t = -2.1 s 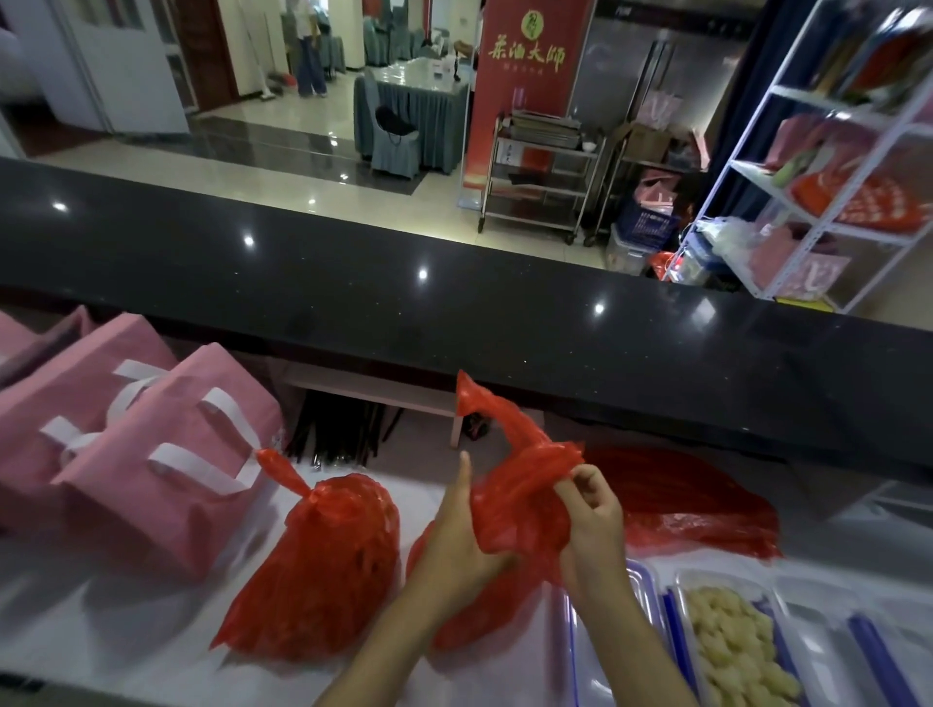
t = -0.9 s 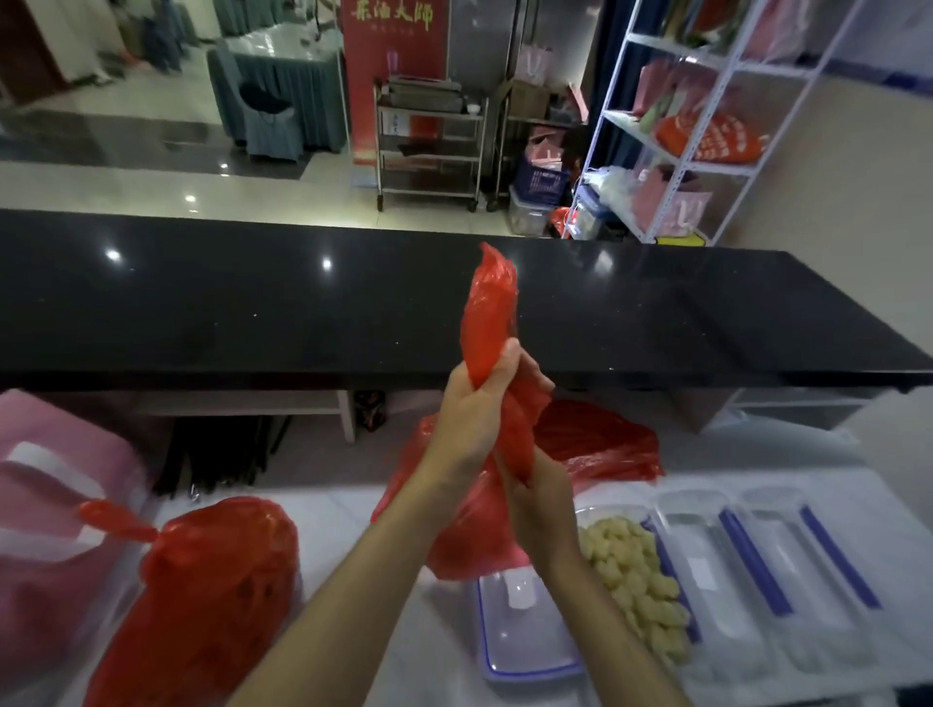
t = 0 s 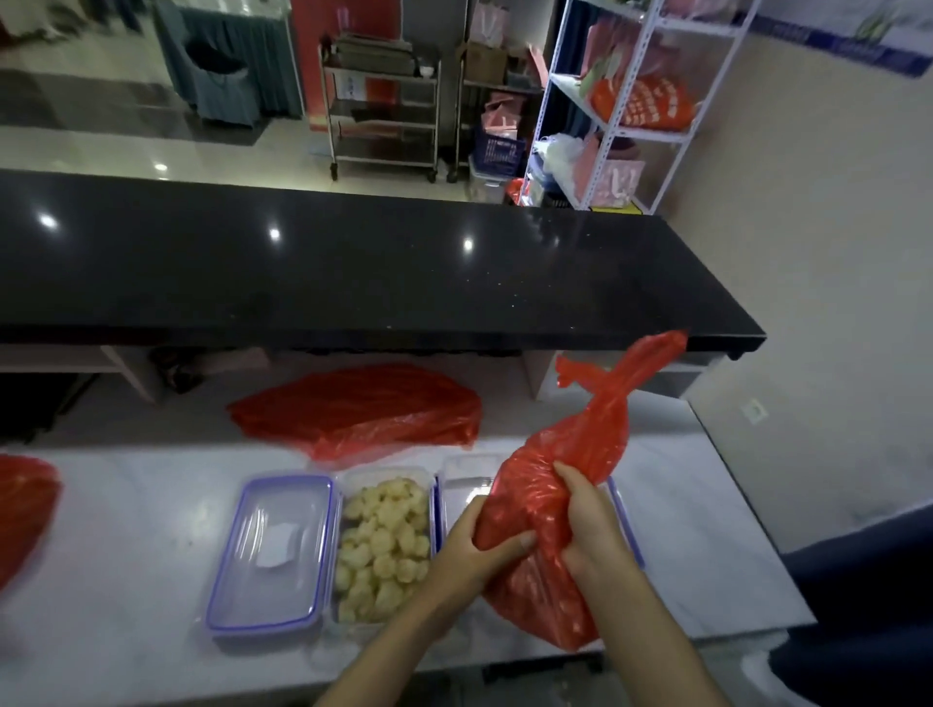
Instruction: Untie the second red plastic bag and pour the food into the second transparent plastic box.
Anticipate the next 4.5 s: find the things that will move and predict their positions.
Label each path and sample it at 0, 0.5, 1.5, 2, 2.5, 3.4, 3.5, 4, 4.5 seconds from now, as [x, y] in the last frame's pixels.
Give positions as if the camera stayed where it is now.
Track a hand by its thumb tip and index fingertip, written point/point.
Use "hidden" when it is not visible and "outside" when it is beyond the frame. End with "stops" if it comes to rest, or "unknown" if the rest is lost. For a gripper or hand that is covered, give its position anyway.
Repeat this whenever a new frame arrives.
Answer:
red plastic bag: [551, 503] [492, 496] [495, 493] [482, 491] [501, 468] [487, 467] [487, 461] [513, 473] [510, 476]
left hand: [543, 540]/[516, 498] [489, 522]/[478, 500] [458, 502]/[463, 537] [486, 562]/[481, 504] [505, 525]/[489, 497] [479, 533]/[485, 496] [465, 508]/[477, 495] [482, 522]/[491, 511] [478, 522]/[486, 518]
right hand: [546, 463]/[535, 470] [518, 451]/[505, 432] [543, 496]/[536, 495] [524, 511]/[534, 477] [540, 502]/[528, 496] [534, 496]/[524, 493] [538, 487]/[531, 483] [573, 492]/[560, 495] [509, 555]/[517, 507]

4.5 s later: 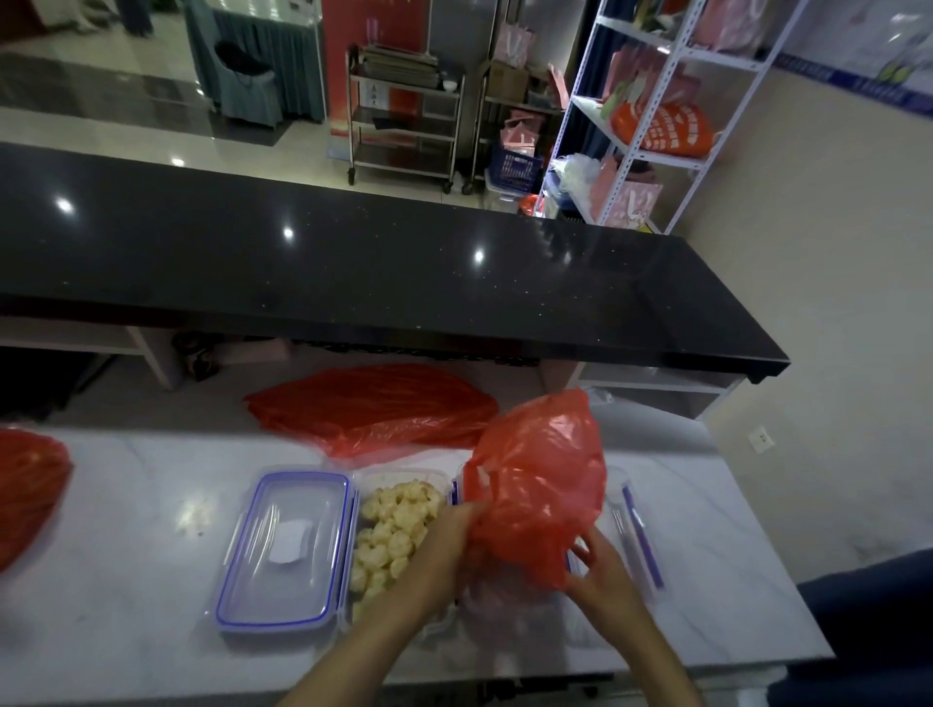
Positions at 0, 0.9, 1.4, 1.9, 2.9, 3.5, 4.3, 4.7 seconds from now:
red plastic bag: [536, 484] [534, 451] [521, 453] [494, 441] [507, 445] [524, 465] [599, 526] [476, 518]
left hand: [503, 528]/[510, 526] [484, 480]/[504, 481] [481, 467]/[495, 448] [481, 508]/[499, 507] [529, 486]/[494, 439] [481, 449]/[484, 440] [597, 523]/[576, 519] [475, 574]/[459, 557]
right hand: [534, 564]/[543, 516] [551, 506]/[562, 479] [537, 494]/[535, 502] [546, 474]/[546, 478] [538, 487]/[539, 470] [565, 461]/[601, 410] [566, 542]/[540, 506] [577, 474]/[565, 441]

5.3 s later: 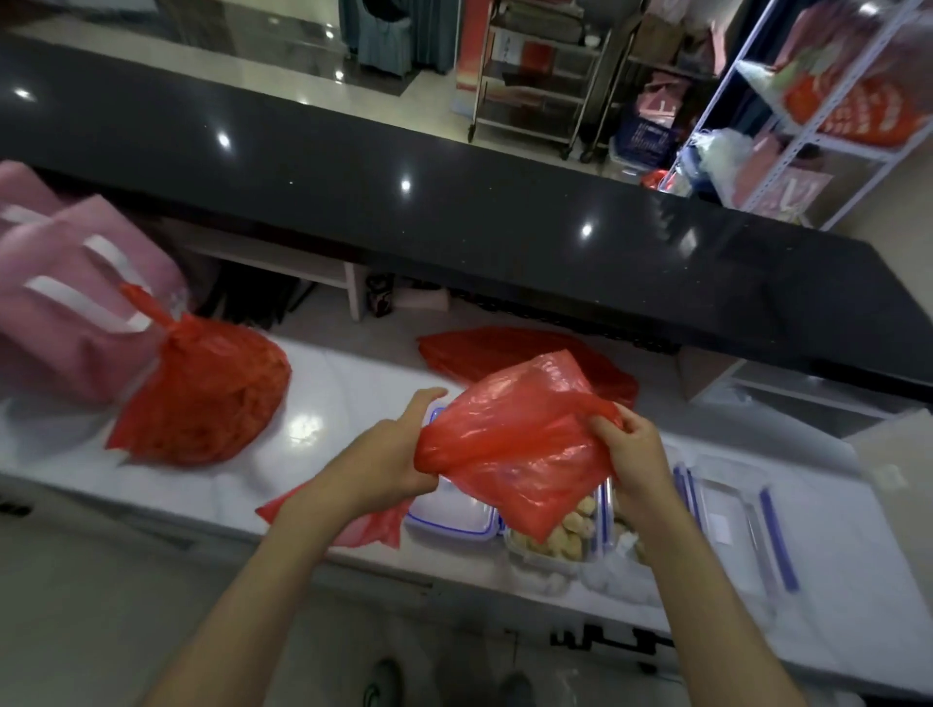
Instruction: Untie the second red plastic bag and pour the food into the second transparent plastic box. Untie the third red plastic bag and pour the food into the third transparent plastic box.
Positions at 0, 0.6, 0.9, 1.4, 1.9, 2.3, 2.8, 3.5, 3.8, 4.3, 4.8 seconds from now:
red plastic bag: [507, 445] [510, 399] [533, 387] [550, 392] [526, 394] [534, 388] stops
red plastic bag: [204, 391] [204, 391] [204, 391] [204, 391] [204, 391] [204, 391] [204, 391] [238, 401] [261, 399] [355, 435] [357, 448]
left hand: [430, 480]/[449, 406] [493, 402]/[494, 392] [494, 391]/[503, 379] [469, 389]/[483, 364] [437, 389]/[446, 369] [447, 391]/[446, 347] [329, 405]/[329, 394] [191, 356]/[191, 326] [225, 334]/[243, 318] [320, 363]/[330, 354] [334, 378]/[336, 367]
right hand: [575, 418]/[576, 410] [531, 424]/[525, 368] [579, 405]/[583, 392] [636, 414]/[630, 399] [607, 408]/[608, 381] [599, 413]/[614, 373] [445, 401]/[438, 392] [251, 389]/[253, 383] [301, 382]/[301, 369] [339, 370]/[337, 346] [347, 385]/[347, 374]

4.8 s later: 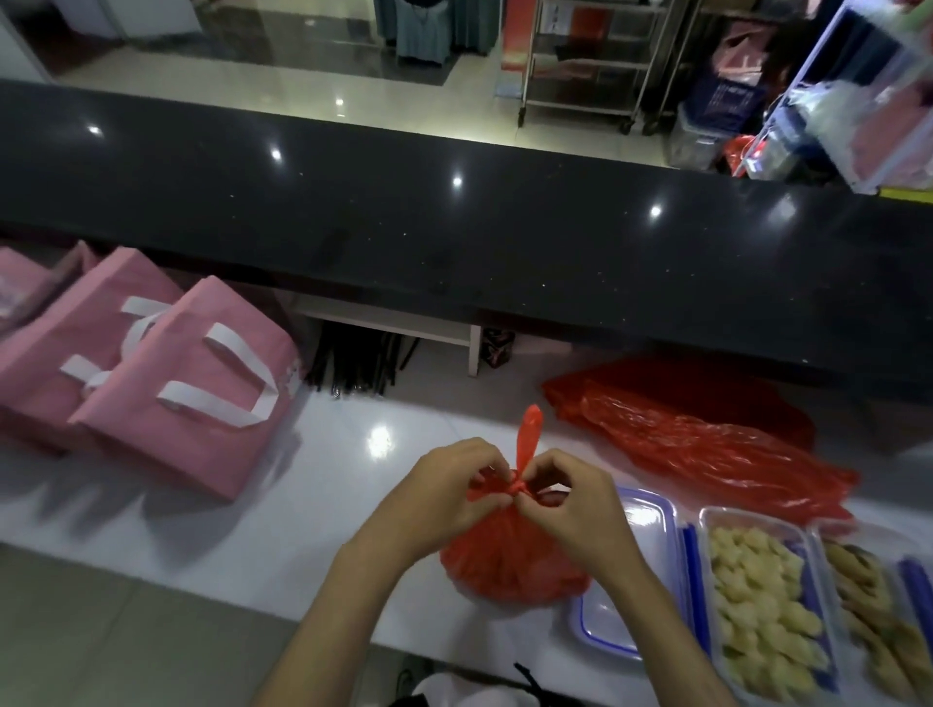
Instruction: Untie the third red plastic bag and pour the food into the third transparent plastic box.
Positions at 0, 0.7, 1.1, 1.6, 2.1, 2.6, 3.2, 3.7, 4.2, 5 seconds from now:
red plastic bag: [513, 547] [519, 548] [517, 544] [510, 550] [507, 551] [504, 556] [512, 535] [503, 538] [513, 541] [518, 511]
left hand: [511, 498]/[512, 482] [524, 503]/[518, 496] [509, 495]/[510, 493] [515, 504]/[508, 503] [515, 498]/[506, 500] [515, 522]/[517, 507] [453, 452]/[461, 454] [484, 499]/[473, 494] [492, 517]/[504, 505] [442, 449]/[455, 473]
right hand: [520, 498]/[523, 488] [538, 506]/[542, 501] [535, 505]/[538, 506] [540, 509]/[537, 511] [525, 519]/[517, 511] [531, 528]/[519, 518] [581, 475]/[603, 494] [526, 537]/[519, 523] [542, 509]/[541, 516] [600, 493]/[604, 483]

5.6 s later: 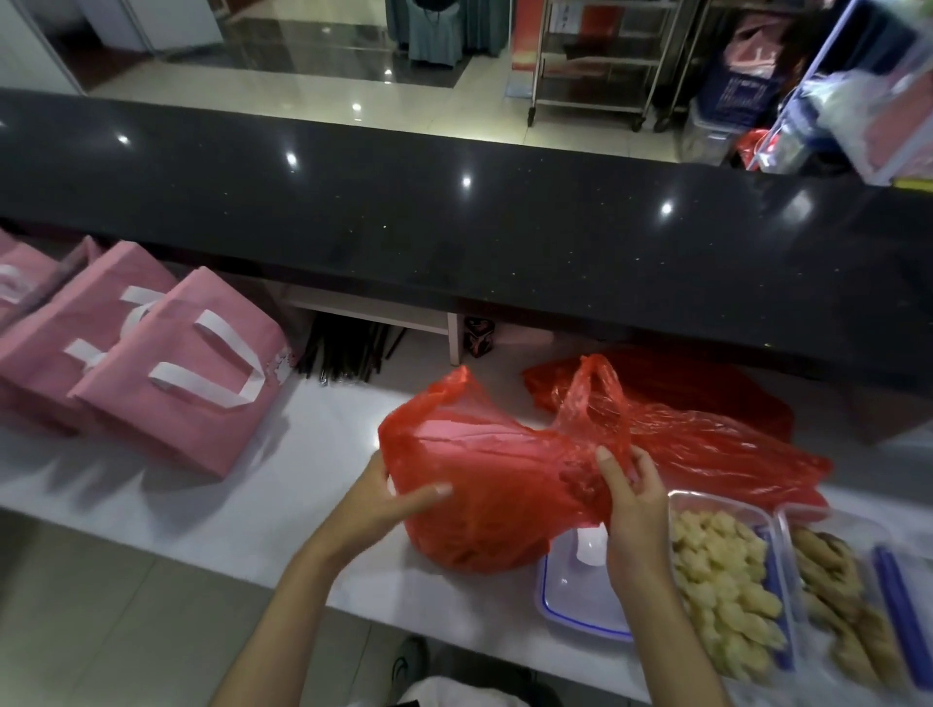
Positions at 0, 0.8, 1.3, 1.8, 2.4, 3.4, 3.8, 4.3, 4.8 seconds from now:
red plastic bag: [493, 478] [476, 471] [644, 538] outside outside outside outside outside outside
left hand: [458, 488]/[440, 421] [473, 431]/[484, 431] [676, 458]/[679, 454] outside outside outside outside outside outside
right hand: [600, 450]/[603, 443] [572, 514]/[569, 489] [652, 622]/[696, 572] outside outside outside outside outside outside

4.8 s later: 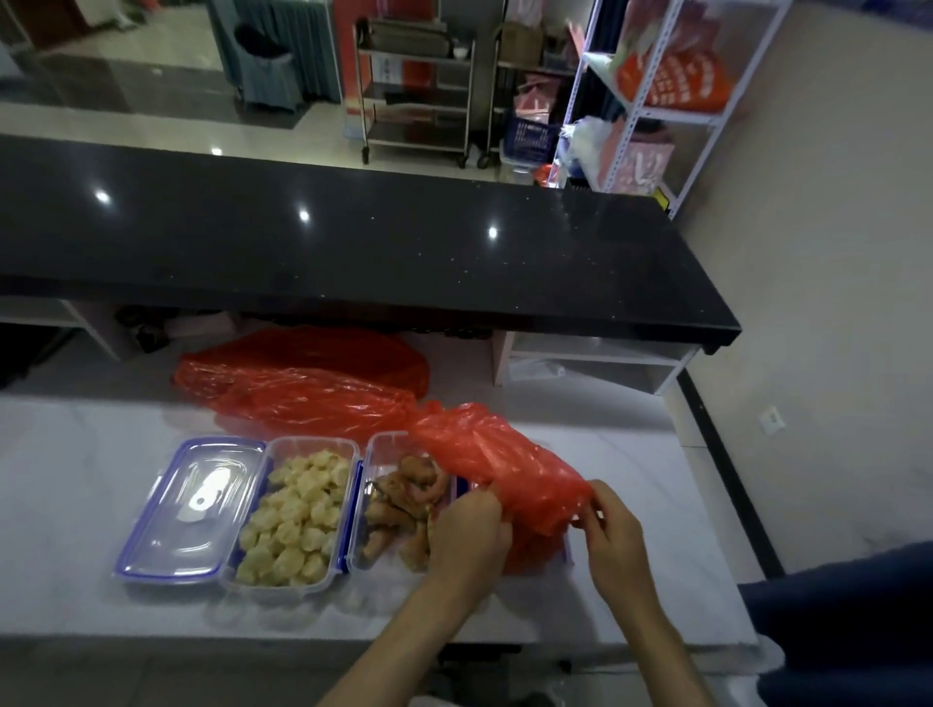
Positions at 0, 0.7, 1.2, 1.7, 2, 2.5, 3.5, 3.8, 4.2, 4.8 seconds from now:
red plastic bag: [518, 481] [531, 481] [540, 467] [550, 468] [549, 468] [553, 463] [556, 472] [553, 478] stops
left hand: [497, 514]/[506, 498] [544, 517]/[516, 462] [540, 513]/[532, 475] [525, 476]/[528, 470] [535, 506]/[533, 467] [522, 482]/[535, 462] [531, 485]/[540, 454] [550, 542]/[514, 468] [523, 504]/[532, 469] [535, 496]/[543, 483]
right hand: [577, 500]/[562, 502] [577, 498]/[566, 512] [564, 516]/[560, 503] [615, 481]/[603, 467] [591, 517]/[586, 483] [567, 530]/[568, 485] [579, 502]/[567, 498] [543, 528]/[560, 503] [556, 509]/[557, 491] [576, 505]/[561, 514]

